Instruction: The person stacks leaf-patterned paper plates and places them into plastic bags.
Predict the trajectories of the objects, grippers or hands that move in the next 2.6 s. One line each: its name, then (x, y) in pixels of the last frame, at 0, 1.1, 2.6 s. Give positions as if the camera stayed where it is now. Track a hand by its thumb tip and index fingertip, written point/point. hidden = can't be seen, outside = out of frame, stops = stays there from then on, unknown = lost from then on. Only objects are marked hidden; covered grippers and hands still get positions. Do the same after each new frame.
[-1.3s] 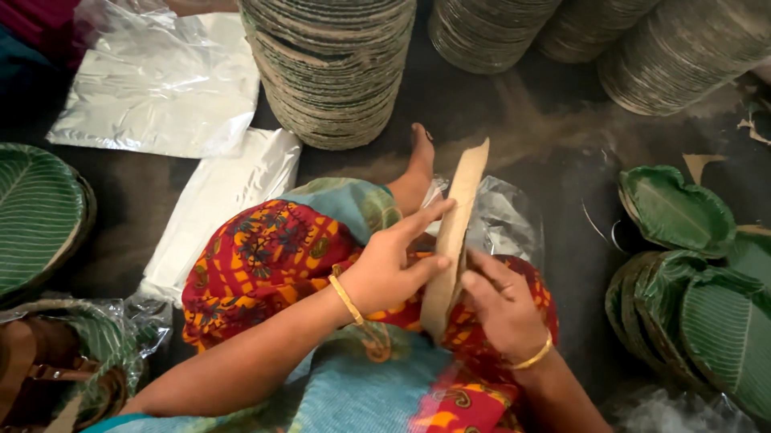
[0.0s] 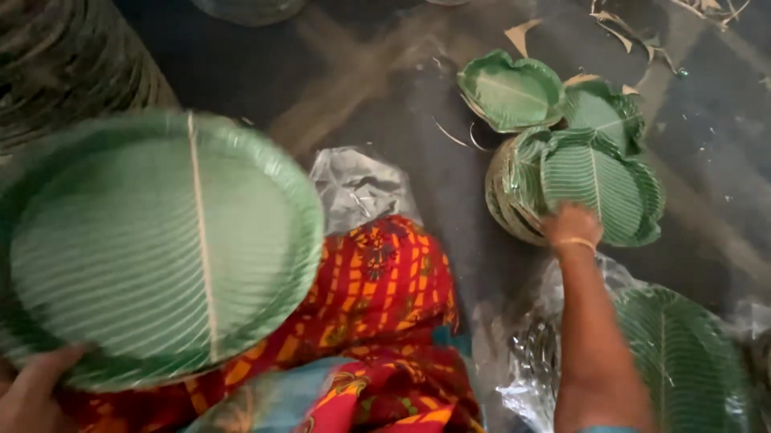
small stack of green leaf-patterned paper plates: hidden (369, 254) (390, 261)
green leaf-patterned paper plate with bent rim: (599, 190) (409, 249) (446, 243)
right hand: (553, 212)/(559, 207) (402, 298)/(391, 284) (473, 242)/(466, 228)

